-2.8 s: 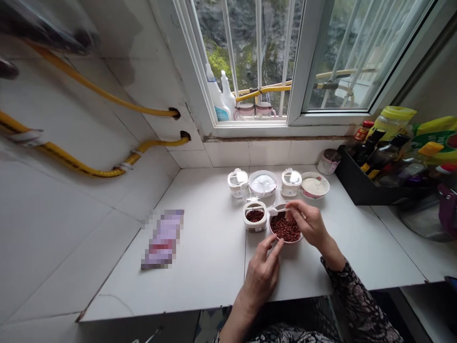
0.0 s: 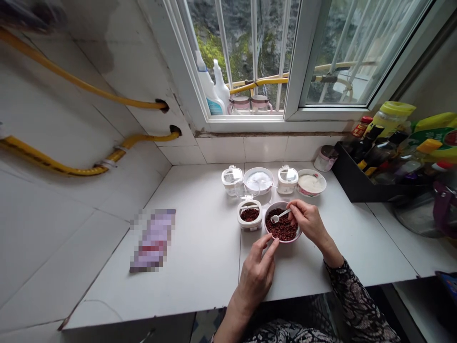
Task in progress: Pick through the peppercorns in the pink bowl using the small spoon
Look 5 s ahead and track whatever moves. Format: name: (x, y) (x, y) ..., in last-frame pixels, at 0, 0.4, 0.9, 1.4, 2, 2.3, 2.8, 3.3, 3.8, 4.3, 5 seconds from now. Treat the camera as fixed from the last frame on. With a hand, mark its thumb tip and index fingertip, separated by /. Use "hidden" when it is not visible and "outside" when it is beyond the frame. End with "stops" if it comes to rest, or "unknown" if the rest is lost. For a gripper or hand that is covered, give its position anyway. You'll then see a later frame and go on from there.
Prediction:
small white plastic spoon: (281, 215) (283, 213) (279, 206) (262, 207) (278, 217) (282, 213) (281, 213) (282, 212) (283, 211) (282, 212) (279, 215)
right hand: (290, 204)/(286, 210) (293, 203)/(290, 208) (293, 195)/(290, 200) (277, 207)/(270, 207) (286, 208)/(281, 213) (291, 205)/(287, 209) (290, 205)/(286, 210) (293, 200)/(291, 206) (293, 202)/(290, 206) (292, 205)/(288, 208) (289, 203)/(287, 208)

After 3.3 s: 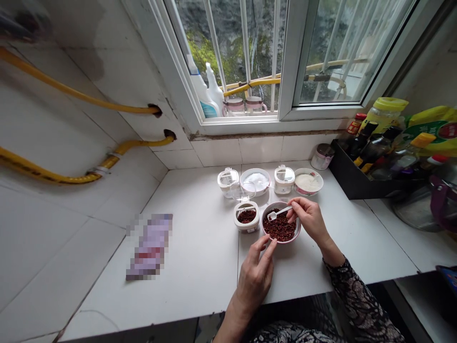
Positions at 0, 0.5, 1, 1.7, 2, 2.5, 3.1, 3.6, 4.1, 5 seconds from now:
small white plastic spoon: (279, 212) (280, 211) (279, 212) (276, 215) (274, 219) (278, 218) (256, 216) (276, 223) (279, 218) (267, 207)
right hand: (289, 200)/(288, 206) (289, 202)/(287, 206) (288, 205)/(285, 208) (285, 203)/(284, 209) (282, 208)/(280, 213) (285, 205)/(285, 211) (267, 216)/(261, 217) (285, 213)/(281, 218) (288, 207)/(286, 212) (281, 203)/(277, 203)

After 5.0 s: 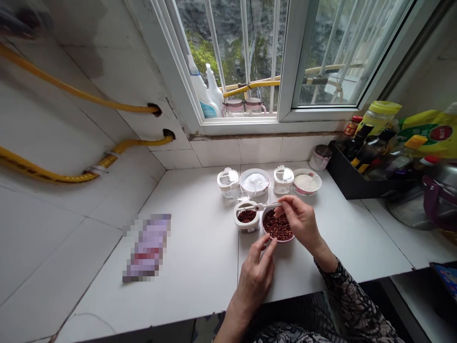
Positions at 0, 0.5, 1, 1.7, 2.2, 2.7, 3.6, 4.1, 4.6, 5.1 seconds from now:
small white plastic spoon: (268, 206) (284, 212) (279, 218) (275, 216) (277, 212) (260, 210) (276, 216) (278, 215) (278, 212) (279, 210)
right hand: (282, 202)/(277, 202) (293, 207)/(287, 209) (289, 208)/(286, 212) (284, 209)/(282, 211) (288, 203)/(286, 206) (277, 210)/(269, 211) (285, 210)/(281, 213) (288, 208)/(285, 210) (289, 203)/(288, 207) (291, 205)/(288, 208)

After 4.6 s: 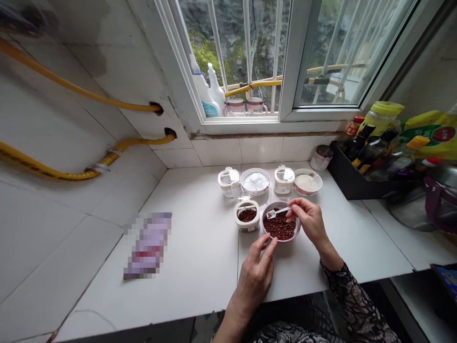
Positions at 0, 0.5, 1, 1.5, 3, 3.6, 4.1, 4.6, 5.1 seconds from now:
small white plastic spoon: (278, 212) (279, 210) (266, 206) (282, 217) (270, 205) (278, 216) stops
right hand: (289, 203)/(288, 206) (291, 205)/(288, 208) (281, 205)/(276, 206) (290, 210)/(285, 214) (286, 205)/(281, 204) (288, 211)/(282, 214) (291, 209)/(287, 211) stops

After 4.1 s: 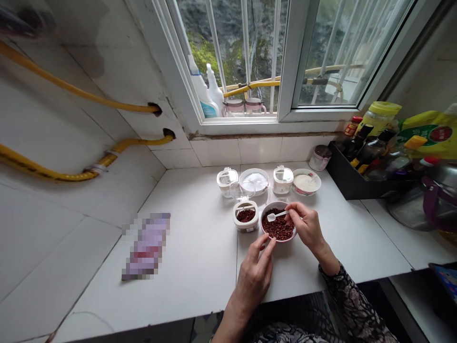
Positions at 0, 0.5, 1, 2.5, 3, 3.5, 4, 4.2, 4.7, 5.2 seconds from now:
small white plastic spoon: (277, 214) (275, 219) (276, 217) (275, 214) (278, 214) (278, 210) (256, 214) (273, 213) (273, 220) (277, 217)
right hand: (290, 209)/(286, 211) (286, 212)/(282, 215) (287, 210)/(284, 212) (288, 207)/(285, 210) (289, 208)/(286, 210) (291, 204)/(289, 207) (271, 214)/(262, 216) (286, 207)/(281, 209) (283, 212)/(280, 214) (287, 210)/(283, 213)

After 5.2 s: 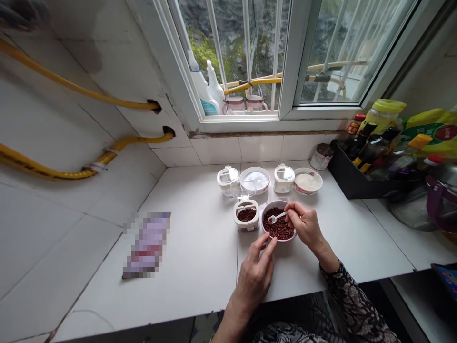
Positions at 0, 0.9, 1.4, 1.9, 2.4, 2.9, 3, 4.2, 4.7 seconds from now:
small white plastic spoon: (278, 216) (276, 209) (273, 210) (275, 213) (276, 213) (262, 205) (256, 212) (274, 215) (274, 217)
right hand: (288, 209)/(284, 212) (291, 203)/(288, 205) (287, 207)/(281, 208) (285, 209)/(280, 211) (288, 207)/(286, 209) (277, 207)/(271, 207) (271, 214)/(262, 216) (285, 209)/(281, 211) (285, 208)/(283, 211)

